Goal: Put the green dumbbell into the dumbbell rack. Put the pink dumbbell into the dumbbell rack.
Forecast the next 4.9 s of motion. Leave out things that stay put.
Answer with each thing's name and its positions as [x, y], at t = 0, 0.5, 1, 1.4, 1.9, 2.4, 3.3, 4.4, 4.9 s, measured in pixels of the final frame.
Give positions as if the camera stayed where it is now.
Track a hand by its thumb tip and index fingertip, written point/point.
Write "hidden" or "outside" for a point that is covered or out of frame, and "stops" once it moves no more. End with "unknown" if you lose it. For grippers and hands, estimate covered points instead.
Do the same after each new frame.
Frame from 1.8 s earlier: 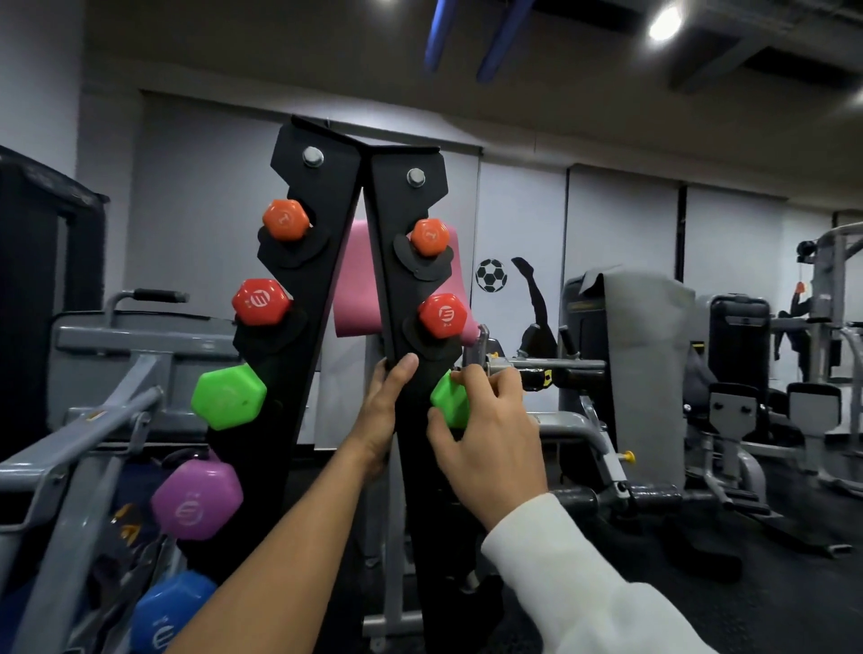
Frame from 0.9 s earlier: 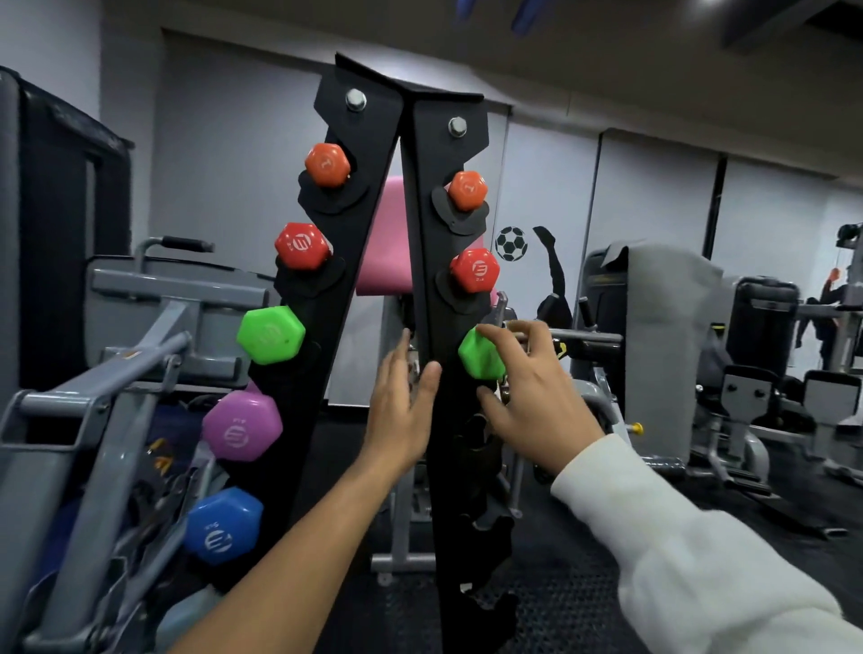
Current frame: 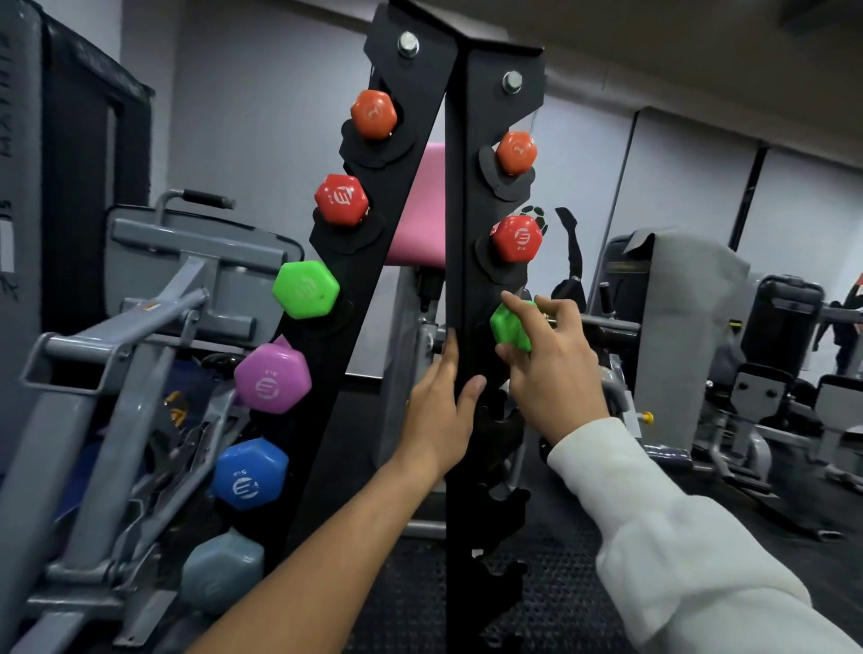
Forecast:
left hand: [477, 377]/[453, 328] [456, 413]/[445, 350] [381, 523]/[379, 456] outside/[324, 632] outside outside outside outside outside
right hand: [506, 345]/[508, 293] [490, 392]/[509, 322] [447, 505]/[464, 444] outside/[408, 639] outside outside outside outside outside

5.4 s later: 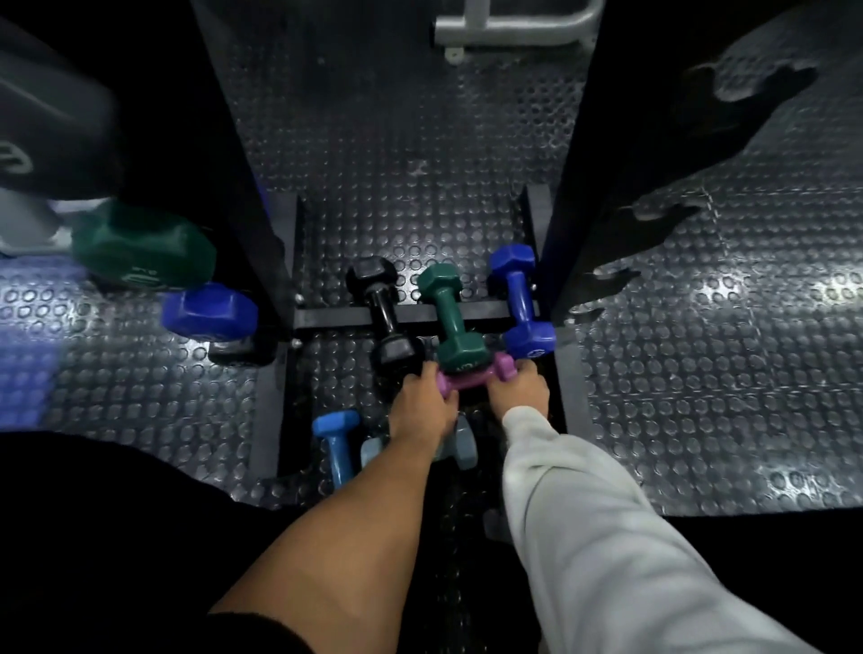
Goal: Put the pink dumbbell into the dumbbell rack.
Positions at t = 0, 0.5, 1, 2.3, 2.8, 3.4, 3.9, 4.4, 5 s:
pink dumbbell: [473, 376] [471, 375] [471, 381] [529, 70] hidden hidden hidden hidden hidden
left hand: [454, 390]/[439, 375] [459, 389]/[436, 361] [449, 397]/[436, 372] [439, 137]/outside unknown
right hand: [494, 378]/[508, 375] [488, 368]/[506, 371] [499, 366]/[504, 369] [627, 137]/[760, 34] unknown

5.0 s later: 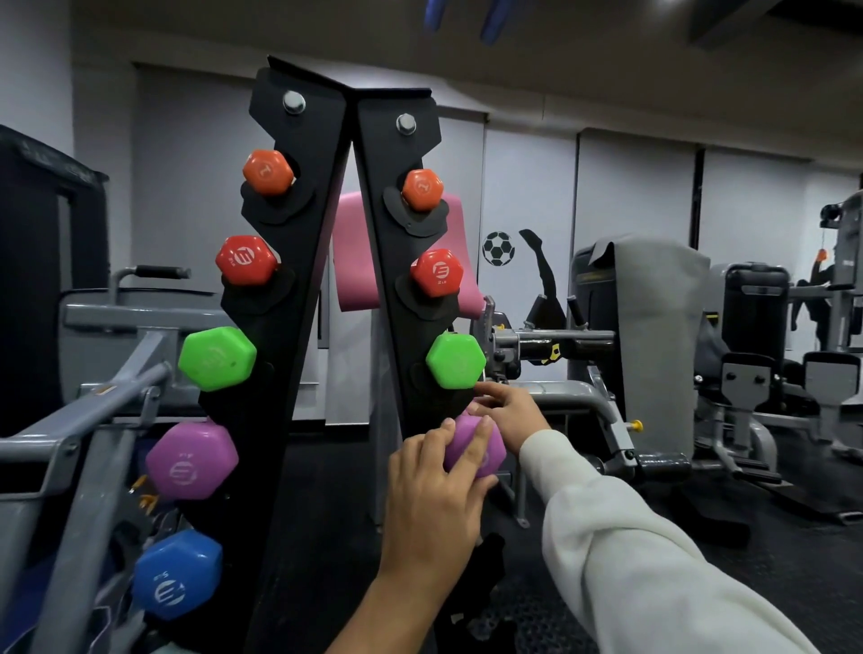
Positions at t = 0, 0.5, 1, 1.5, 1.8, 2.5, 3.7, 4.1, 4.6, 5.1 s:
left hand: [488, 479]/[481, 424] [486, 467]/[479, 423] [433, 404]/[423, 392] [437, 413]/[431, 393] [435, 416]/[430, 395] [435, 415]/[429, 398] [430, 514]/[401, 459] [431, 514]/[401, 460] [422, 543]/[404, 472] outside/[365, 590]
right hand: [470, 412]/[462, 389] [464, 414]/[462, 409] [453, 463]/[489, 418] [438, 465]/[494, 410] [447, 480]/[495, 404] [458, 476]/[461, 409] [449, 476]/[456, 414] [450, 471]/[457, 414] [457, 487]/[456, 416] [450, 616]/[463, 538]

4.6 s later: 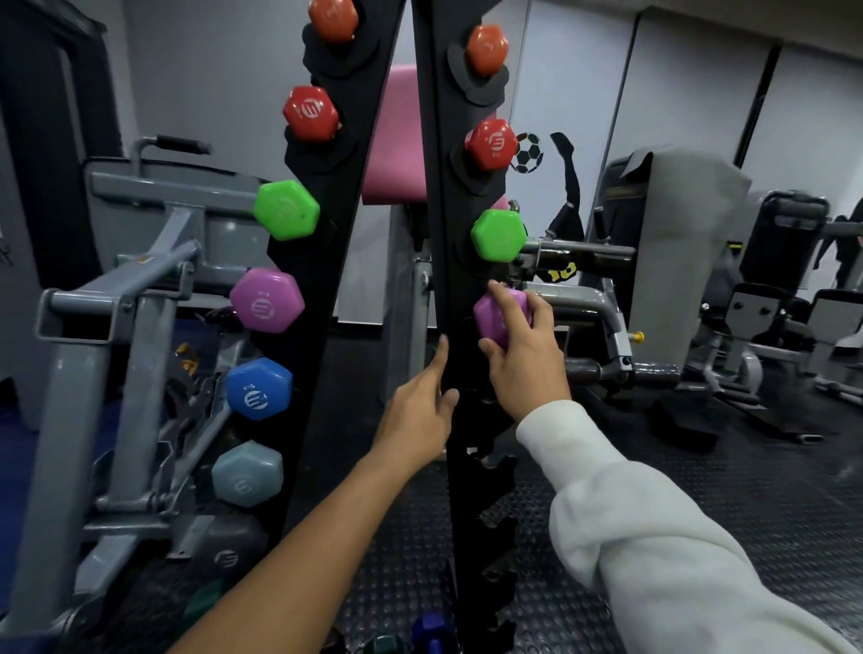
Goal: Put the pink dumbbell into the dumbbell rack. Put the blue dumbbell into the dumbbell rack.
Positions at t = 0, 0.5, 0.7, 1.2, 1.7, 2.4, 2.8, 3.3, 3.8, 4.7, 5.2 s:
left hand: [453, 387]/[442, 330] [413, 473]/[405, 415] [398, 496]/[394, 441] [368, 573]/[358, 519] outside/[344, 632] outside outside outside outside outside outside
right hand: [488, 344]/[494, 284] [475, 433]/[490, 380] [460, 464]/[474, 413] [421, 560]/[436, 512] outside/[410, 613] outside outside outside outside outside outside

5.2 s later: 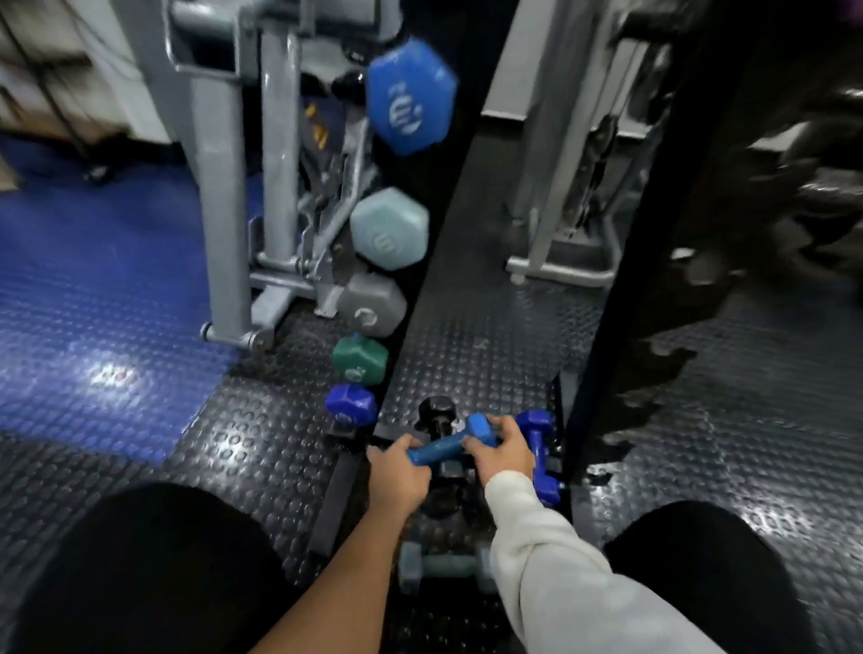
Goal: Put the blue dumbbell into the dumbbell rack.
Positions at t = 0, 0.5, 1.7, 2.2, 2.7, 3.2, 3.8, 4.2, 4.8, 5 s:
blue dumbbell: [442, 449] [554, 354] [760, 157] [763, 169] [748, 175] [734, 188] [766, 165] [761, 171] [751, 172] [751, 171]
left hand: [421, 470]/[421, 457] [510, 366]/[535, 319] [829, 203]/[808, 119] [843, 152]/[844, 81] [821, 153]/[807, 115] [803, 163]/[789, 130] [821, 54]/[759, 38] [800, 64]/[747, 58] [800, 58]/[756, 56] [811, 54]/[742, 57]
right hand: [466, 442]/[480, 427] [606, 366]/[641, 351] [828, 98]/outside [810, 91]/[817, 59] [791, 96]/[791, 89] [740, 136]/[737, 128] [764, 136]/[858, 101] [749, 141]/[860, 101] [738, 160]/[850, 89] [738, 172]/outside

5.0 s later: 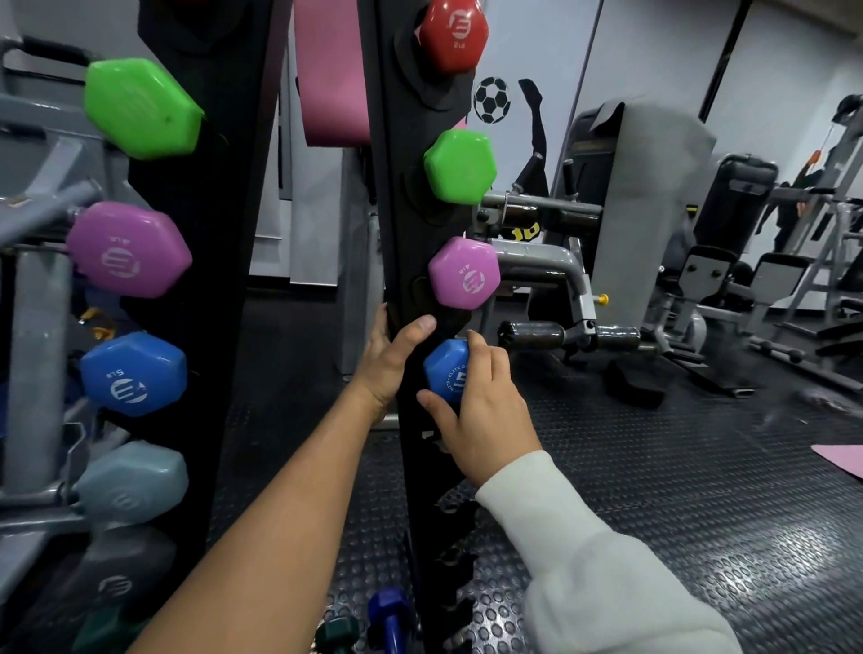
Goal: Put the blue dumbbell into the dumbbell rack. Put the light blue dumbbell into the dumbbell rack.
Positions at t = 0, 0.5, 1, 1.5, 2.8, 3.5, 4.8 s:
left hand: [436, 318]/[417, 305] [436, 323]/[421, 308] [404, 351]/[393, 336] [419, 443]/[397, 380] [424, 494]/[404, 432] [406, 518]/[387, 456] outside
right hand: [422, 390]/[473, 330] [429, 386]/[457, 350] [449, 397]/[460, 347] [439, 403]/[442, 345] [438, 401]/[448, 343] [439, 415]/[471, 347] outside

